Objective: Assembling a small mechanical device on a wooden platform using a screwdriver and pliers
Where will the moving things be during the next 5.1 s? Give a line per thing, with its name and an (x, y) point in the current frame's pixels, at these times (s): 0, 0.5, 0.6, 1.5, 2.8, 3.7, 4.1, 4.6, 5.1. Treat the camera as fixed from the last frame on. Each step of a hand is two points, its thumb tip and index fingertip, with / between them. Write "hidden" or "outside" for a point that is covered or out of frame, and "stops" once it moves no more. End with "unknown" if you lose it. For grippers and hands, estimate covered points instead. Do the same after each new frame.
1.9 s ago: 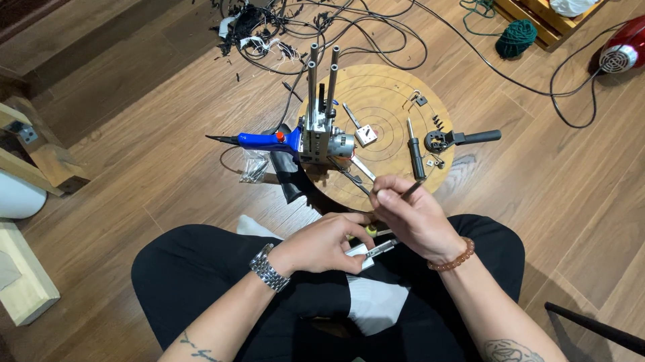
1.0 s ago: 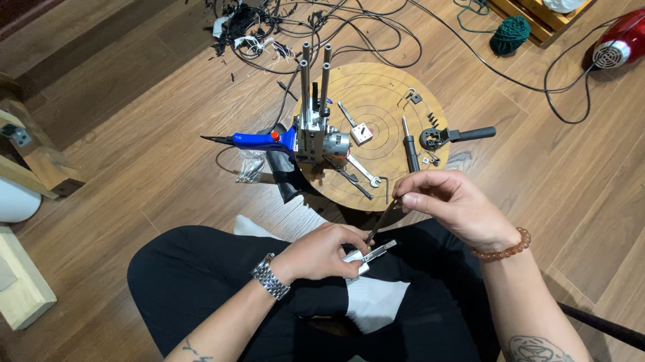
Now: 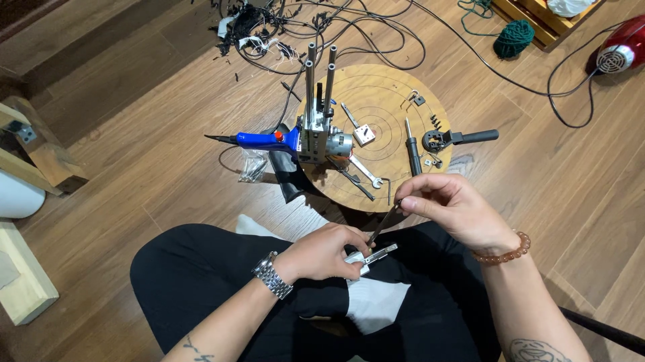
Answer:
silver metal slider block with arm: (366, 260) (367, 260) (367, 260) (366, 263) (363, 262) (364, 262) (344, 240) (339, 231) (343, 243)
long metal file with yellow-black handle: (383, 224) (384, 225) (385, 225) (383, 227) (379, 227) (383, 224) (390, 207) hidden hidden
left hand: (359, 267)/(367, 259) (361, 266)/(368, 260) (361, 267)/(368, 259) (359, 268)/(369, 261) (357, 269)/(365, 261) (355, 267)/(365, 260) (340, 250)/(353, 239) (335, 243)/(352, 219) (333, 253)/(361, 234)
right hand: (401, 203)/(395, 196) (406, 204)/(398, 201) (406, 206)/(398, 203) (402, 217)/(394, 207) (396, 211)/(386, 204) (380, 234)/(371, 229) (391, 212)/(381, 205) (352, 241)/(351, 237) (353, 244)/(341, 238)

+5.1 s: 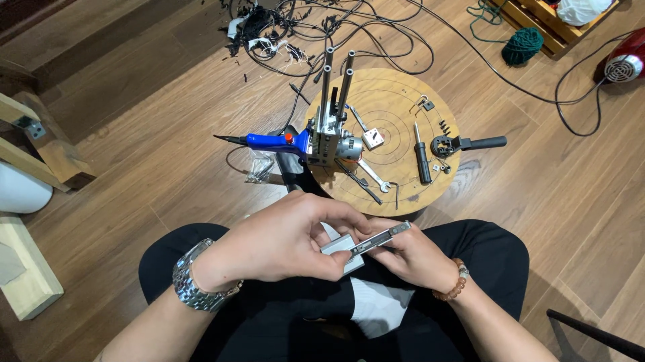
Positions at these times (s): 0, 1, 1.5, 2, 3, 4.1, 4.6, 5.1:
silver metal slider block with arm: (358, 248) (352, 241) (357, 246) (358, 247) (355, 235) (356, 228) (350, 206) (356, 208)
long metal file with yellow-black handle: hidden hidden hidden hidden (370, 252) (374, 253) (377, 236) (381, 237)
left hand: (348, 258)/(376, 239) (349, 255)/(365, 237) (347, 255)/(369, 242) (348, 256)/(373, 241) (346, 246)/(368, 226) (349, 238)/(367, 214) (343, 213)/(358, 189) (348, 218)/(363, 192)
right hand: (364, 249)/(351, 243) (365, 250)/(354, 242) (365, 247)/(357, 247) (367, 247)/(359, 247) (367, 251)/(357, 244) (369, 248)/(360, 241) (377, 242)/(362, 225) (381, 242)/(364, 226)

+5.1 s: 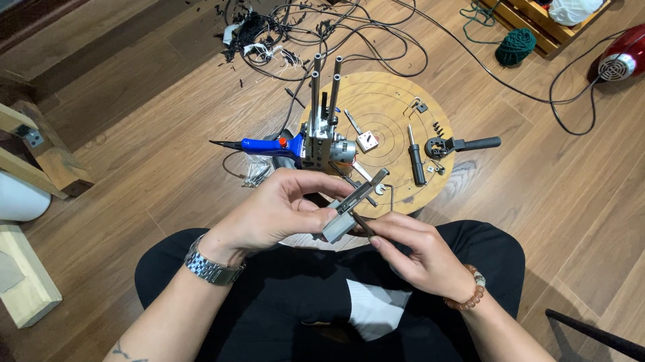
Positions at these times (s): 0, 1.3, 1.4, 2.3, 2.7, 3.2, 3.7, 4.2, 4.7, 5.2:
silver metal slider block with arm: (347, 209) (382, 241) (382, 241) (380, 244) (383, 250) (384, 250) (389, 255) (388, 253) (385, 248) (363, 234)
long metal file with yellow-black handle: (373, 237) hidden hidden hidden hidden hidden hidden hidden hidden (424, 230)
left hand: (338, 219)/(353, 193) (365, 263)/(385, 251) (364, 263)/(385, 251) (376, 263)/(387, 226) (371, 271)/(394, 235) (373, 269)/(393, 234) (376, 274)/(397, 241) (375, 273)/(398, 238) (380, 267)/(396, 236) (356, 248)/(378, 214)
right hand: (373, 243)/(356, 227) (376, 252)/(382, 248) (378, 253)/(381, 240) (389, 254)/(377, 244) (391, 260)/(383, 250) (392, 260)/(385, 250) (396, 262)/(383, 254) (397, 259)/(387, 249) (392, 260)/(388, 247) (431, 238)/(427, 223)

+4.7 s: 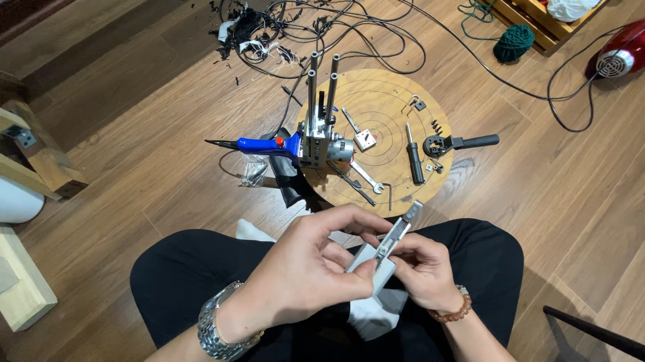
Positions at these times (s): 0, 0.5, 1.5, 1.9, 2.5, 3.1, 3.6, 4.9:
silver metal slider block with arm: (383, 251) (361, 237) (339, 211) (350, 198) (347, 185) (351, 193) (354, 194) (334, 191)
long metal file with yellow-black handle: hidden (423, 231) (464, 178) (407, 224) (382, 227) (384, 226) (386, 231) (475, 232)
black-handled screwdriver: (414, 158) (414, 158) (414, 158) (414, 158) (414, 158) (414, 158) (414, 158) (427, 148)
left hand: (378, 271)/(394, 239) (353, 251)/(375, 216) (356, 228)/(354, 198) (360, 212)/(363, 182) (345, 202)/(346, 183) (357, 210)/(355, 189) (360, 212)/(358, 191) (340, 205)/(332, 178)
right hand: (390, 262)/(386, 248) (429, 239)/(426, 224) (460, 173)/(449, 165) (406, 229)/(394, 214) (385, 228)/(362, 210) (382, 233)/(368, 214) (375, 240)/(370, 216) (437, 159)/(452, 159)

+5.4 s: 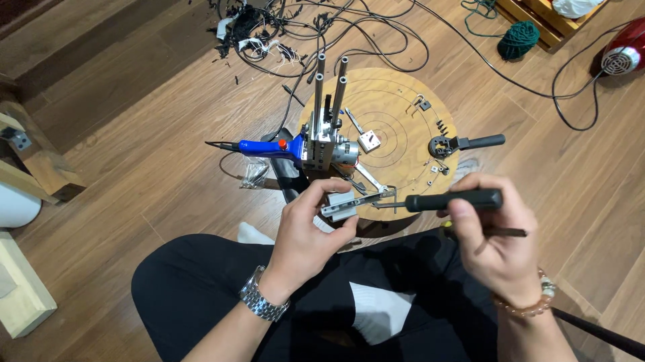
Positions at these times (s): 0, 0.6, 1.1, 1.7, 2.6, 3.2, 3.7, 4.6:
silver metal slider block with arm: (350, 204) (352, 207) (354, 209) (354, 211) (358, 215) (358, 218) (358, 221) (360, 224)
long metal file with yellow-black handle: (482, 231) (480, 253) (482, 252) (479, 258) (483, 263) (485, 268) (493, 269) (479, 287)
black-handled screwdriver: (438, 202) (419, 215) (421, 215) (420, 221) (427, 227) (428, 233) (438, 236) (427, 251)
left hand: (353, 219)/(349, 191) (357, 221)/(353, 194) (359, 224)/(357, 194) (361, 225)/(358, 198) (364, 229)/(365, 199) (364, 233)/(363, 206) (367, 238)/(362, 207) (369, 239)/(362, 210)
right hand: (455, 204)/(460, 189) (431, 225)/(435, 204) (433, 225)/(437, 204) (434, 230)/(439, 211) (439, 240)/(446, 218) (440, 246)/(448, 226) (451, 248)/(461, 228) (434, 267)/(446, 245)

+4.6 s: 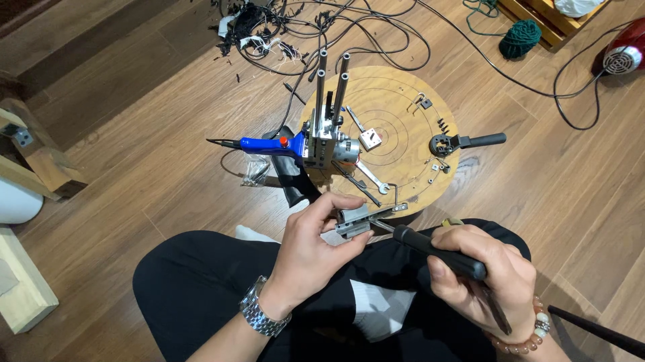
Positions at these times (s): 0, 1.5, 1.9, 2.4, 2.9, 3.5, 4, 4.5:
silver metal slider block with arm: (361, 221) (364, 223) (365, 225) (365, 225) (366, 225) (358, 223) (347, 214) (350, 206)
long metal file with yellow-black handle: (480, 284) (489, 292) (488, 291) (490, 292) (497, 292) (532, 223) (499, 205) (428, 164)
black-handled screwdriver: (427, 247) (434, 251) (434, 250) (434, 251) (440, 253) (474, 186) (445, 165) (408, 156)
left hand: (370, 236)/(363, 207) (372, 241)/(366, 210) (373, 241)/(368, 212) (373, 242)/(367, 211) (374, 243)/(368, 212) (367, 241)/(357, 208) (362, 226)/(350, 199) (359, 219)/(346, 189)
right hand: (434, 263)/(446, 241) (439, 265)/(452, 246) (438, 267)/(451, 244) (439, 267)/(453, 244) (445, 268)/(461, 244) (491, 187)/(496, 178) (461, 180)/(462, 162) (408, 174)/(415, 172)

